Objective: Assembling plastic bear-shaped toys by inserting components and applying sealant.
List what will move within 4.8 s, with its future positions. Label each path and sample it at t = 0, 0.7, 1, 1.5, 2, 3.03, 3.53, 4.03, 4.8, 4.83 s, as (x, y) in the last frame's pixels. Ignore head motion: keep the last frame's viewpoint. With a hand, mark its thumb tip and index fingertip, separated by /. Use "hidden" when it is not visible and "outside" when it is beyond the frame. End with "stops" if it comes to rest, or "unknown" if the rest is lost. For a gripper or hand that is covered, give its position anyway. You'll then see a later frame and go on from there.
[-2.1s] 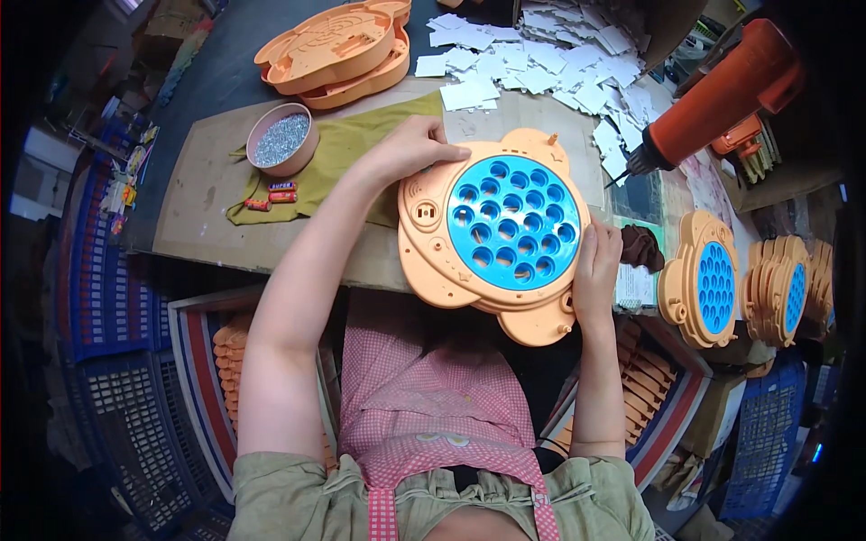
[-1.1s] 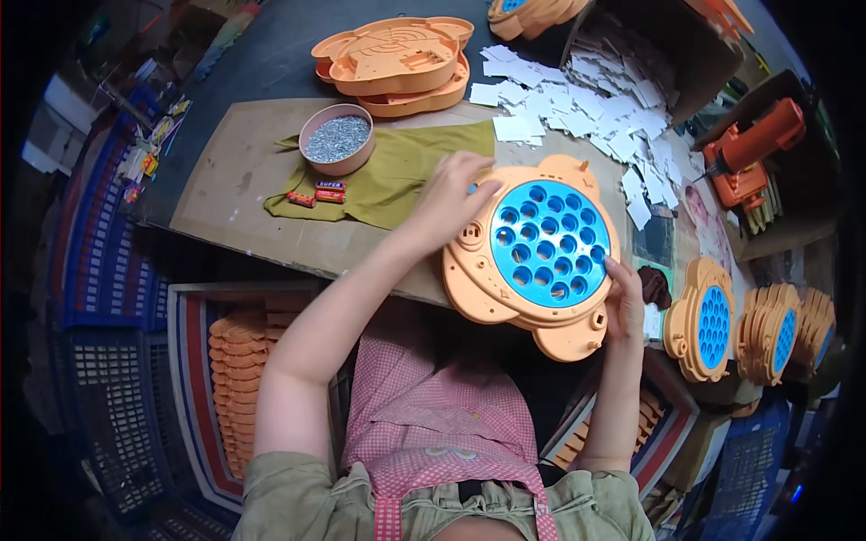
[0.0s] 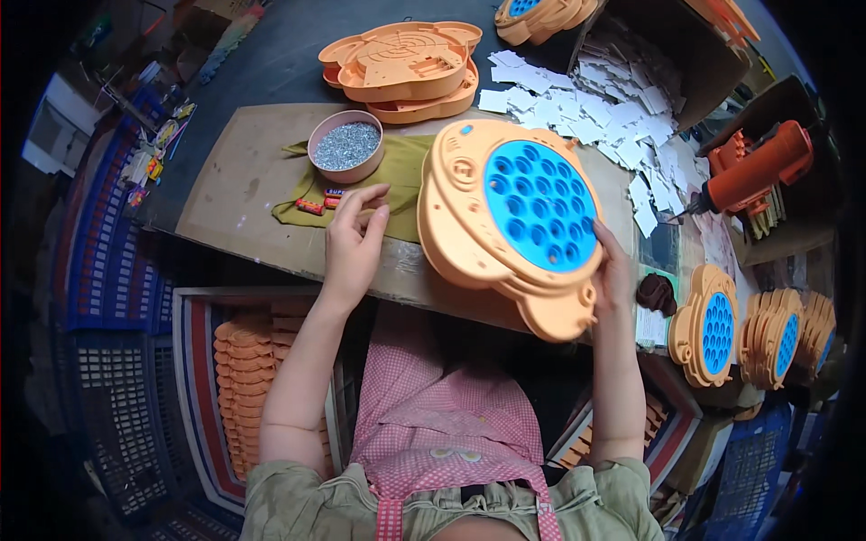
orange bear-shaped toy with blue disc: (517, 223) (533, 196) (538, 231) (538, 231) (538, 231) (538, 231) (538, 231) (533, 232) (563, 229) (571, 227)
white square battery cover: hidden hidden hidden (573, 293) (560, 295) (566, 297) (566, 297) (566, 297) (595, 284) (610, 282)
orange electric screwdriver: (755, 169) (755, 169) (755, 169) (755, 169) (755, 169) (712, 258) (707, 249) (681, 217) (755, 160) (755, 160)
left hand: (381, 207)/(381, 185) (530, 307)/(578, 244) (492, 261)/(506, 221) (331, 148)/(325, 142) (328, 134)/(317, 128) (535, 323)/(544, 312) (539, 312)/(543, 294) (530, 326)/(545, 285) (542, 329)/(577, 254) (555, 335)/(589, 251)
right hand: (597, 225)/(582, 217) (649, 234)/(653, 226) (645, 221)/(649, 212) (591, 292)/(589, 273) (573, 290)/(567, 273) (745, 257)/(699, 197) (702, 257)/(666, 207) (654, 231)/(645, 187) (643, 266)/(654, 236) (657, 268)/(664, 238)

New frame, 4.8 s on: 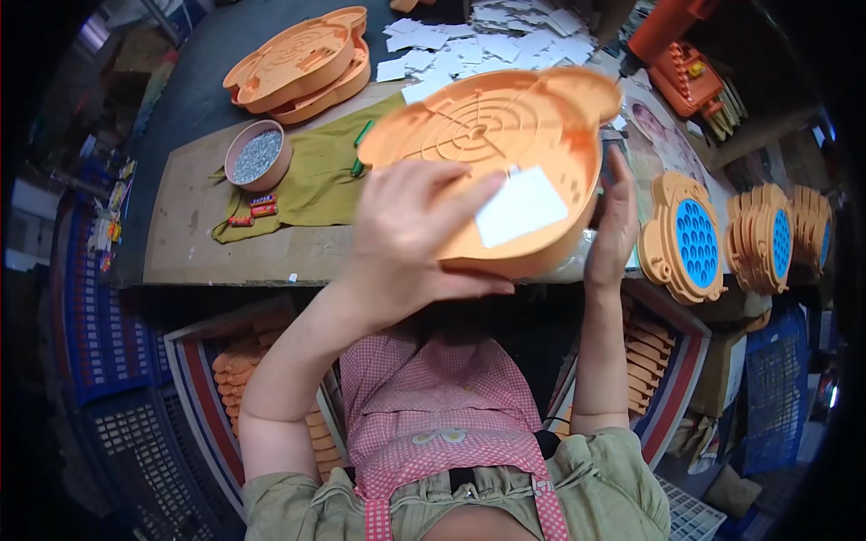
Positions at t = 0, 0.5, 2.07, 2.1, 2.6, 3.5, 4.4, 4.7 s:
orange bear-shaped toy with blue disc: (487, 165) (557, 237) (701, 230) stops
orange bear-shaped toy with blue disc: (294, 57) (294, 57) (297, 55) (301, 54) (295, 61) (440, 175) (443, 180) (445, 181)
green batteries: (361, 146) (361, 146) (361, 146) (361, 146) (355, 159) (496, 271) (466, 239) (471, 243)
left hand: (483, 280)/(484, 179) (524, 256)/(496, 186) (317, 83)/(291, 62) (326, 80)/(299, 58) (330, 91)/(308, 58) (461, 280)/(471, 254) (451, 283)/(454, 231) (444, 281)/(443, 225)
right hand: (594, 183)/(598, 151) (643, 267)/(630, 246) (436, 169)/(425, 151) (424, 162)/(409, 143) (386, 147)/(371, 143) (509, 276)/(496, 255) (490, 260)/(479, 236) (512, 283)/(484, 259)

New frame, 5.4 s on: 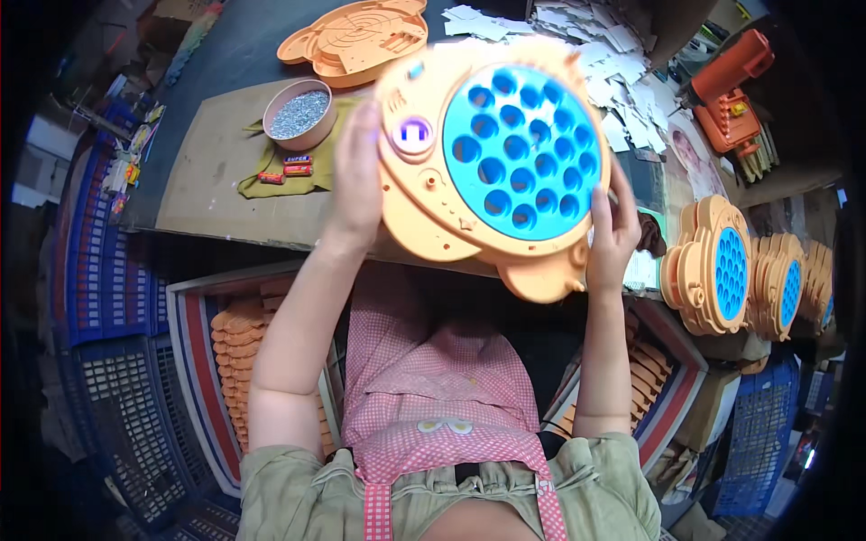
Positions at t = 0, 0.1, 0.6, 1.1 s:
orange bear-shaped toy with blue disc: (498, 162) (499, 197) (507, 204) (505, 204)
left hand: (373, 110)/(407, 101) (391, 136)/(411, 130) (476, 214)/(442, 127) (469, 138)/(457, 116)
right hand: (596, 191)/(605, 161) (587, 212)/(596, 185) (579, 220)/(594, 197) (587, 217)/(593, 195)

